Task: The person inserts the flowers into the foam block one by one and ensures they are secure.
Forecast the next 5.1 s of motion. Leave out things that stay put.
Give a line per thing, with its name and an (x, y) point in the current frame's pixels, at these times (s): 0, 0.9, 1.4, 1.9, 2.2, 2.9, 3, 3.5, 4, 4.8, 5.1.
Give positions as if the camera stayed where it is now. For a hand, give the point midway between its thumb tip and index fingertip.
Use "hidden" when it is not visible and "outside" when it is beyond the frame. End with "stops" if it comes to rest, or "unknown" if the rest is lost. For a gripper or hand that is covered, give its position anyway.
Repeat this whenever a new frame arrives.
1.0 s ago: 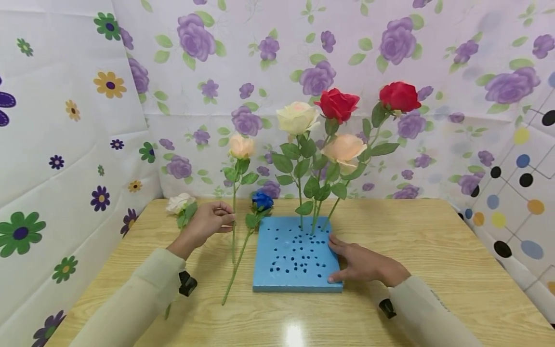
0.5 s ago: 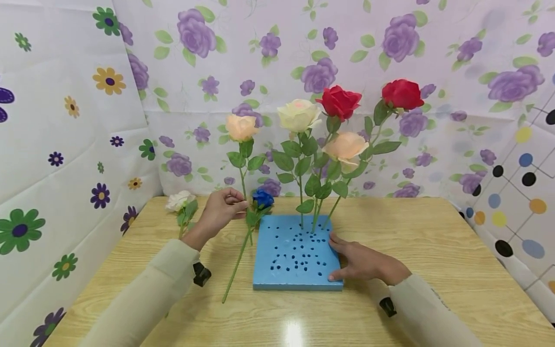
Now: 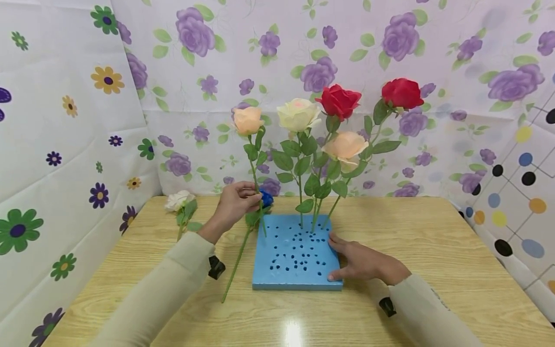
peach rose: (248, 122) (260, 128) (266, 133) (261, 137) (262, 138) (252, 142) (252, 141) (267, 140) (296, 151) stops
left hand: (257, 190) (276, 191) (280, 193) (280, 196) (279, 196) (274, 200) (275, 200) (281, 201) (290, 205) (281, 203) (266, 204)

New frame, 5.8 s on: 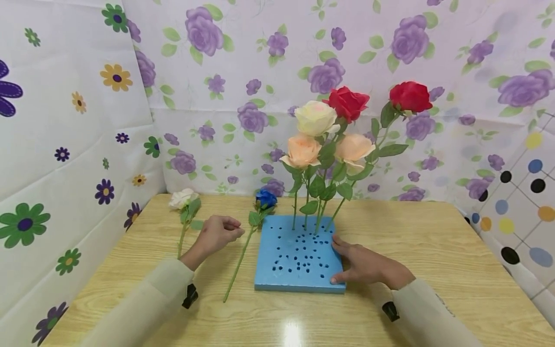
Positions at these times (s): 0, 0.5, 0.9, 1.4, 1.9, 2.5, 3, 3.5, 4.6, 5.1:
blue rose: (266, 200) (266, 200) (265, 199) (256, 198) (253, 175) (251, 151) (261, 135) (265, 122) (272, 116) (280, 123)
left hand: (240, 228) (240, 239) (243, 247) (241, 248) (239, 233) (242, 218) (249, 204) (255, 195) (271, 188) (277, 189)

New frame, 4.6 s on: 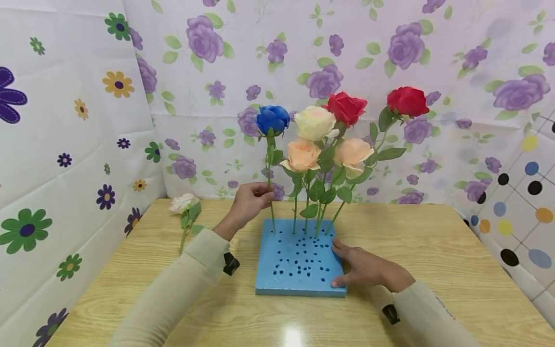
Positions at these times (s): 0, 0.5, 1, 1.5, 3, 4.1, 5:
blue rose: (272, 120) (280, 127) (282, 128) (280, 131) (285, 140) (279, 138) (265, 140)
left hand: (271, 192) (277, 192) (278, 192) (276, 193) (282, 200) (280, 192) (272, 193)

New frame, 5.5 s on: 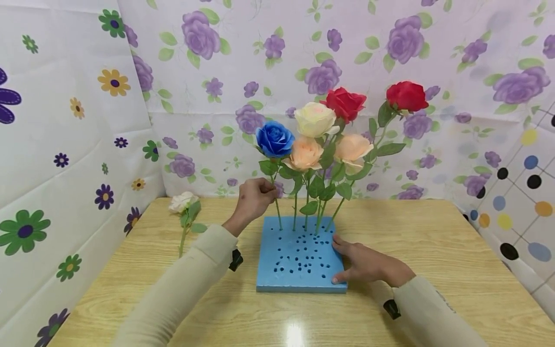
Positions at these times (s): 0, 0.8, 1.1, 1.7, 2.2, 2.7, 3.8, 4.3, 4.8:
blue rose: (275, 140) (282, 136) (278, 137) (251, 146) (283, 149) (270, 143) (206, 159) (212, 154) (270, 132)
left hand: (274, 192) (280, 188) (279, 187) (271, 192) (282, 193) (282, 195) (265, 197) (264, 197) (281, 197)

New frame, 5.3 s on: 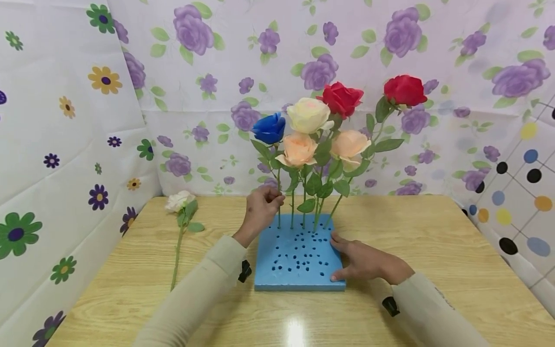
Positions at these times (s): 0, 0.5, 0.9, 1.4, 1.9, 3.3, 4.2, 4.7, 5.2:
blue rose: (270, 129) (272, 128) (263, 126) (198, 157) stops
white rose with pale pink center: (179, 200) (179, 200) (179, 200) (179, 200) (179, 200) (179, 200) (179, 201) (178, 185) (174, 160)
left hand: (280, 198) (279, 198) (280, 196) (266, 203) (252, 214) (192, 234) (180, 248) (188, 237) (195, 219)

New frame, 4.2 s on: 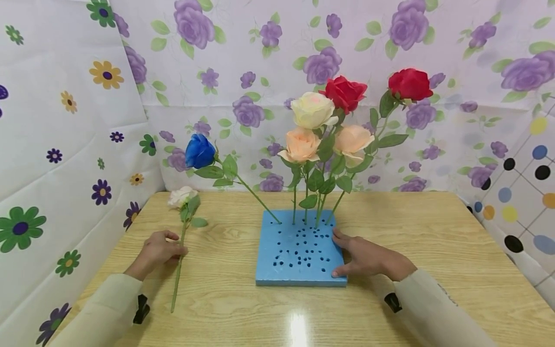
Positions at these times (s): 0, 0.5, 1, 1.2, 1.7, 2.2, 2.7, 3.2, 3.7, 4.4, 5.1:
blue rose: (200, 151) (200, 151) (200, 151) (200, 151) (200, 151) (200, 151) (200, 151) (200, 151) (200, 167) (208, 176) (233, 147)
white rose with pale pink center: (181, 197) (180, 181) (176, 155) (175, 146) (167, 134) (167, 130) (186, 124) (194, 129) (197, 129) (206, 135) (234, 110)
left hand: (183, 243) (190, 232) (197, 214) (200, 209) (202, 201) (209, 196) (225, 192) (233, 196) (237, 199) (245, 205) (258, 190)

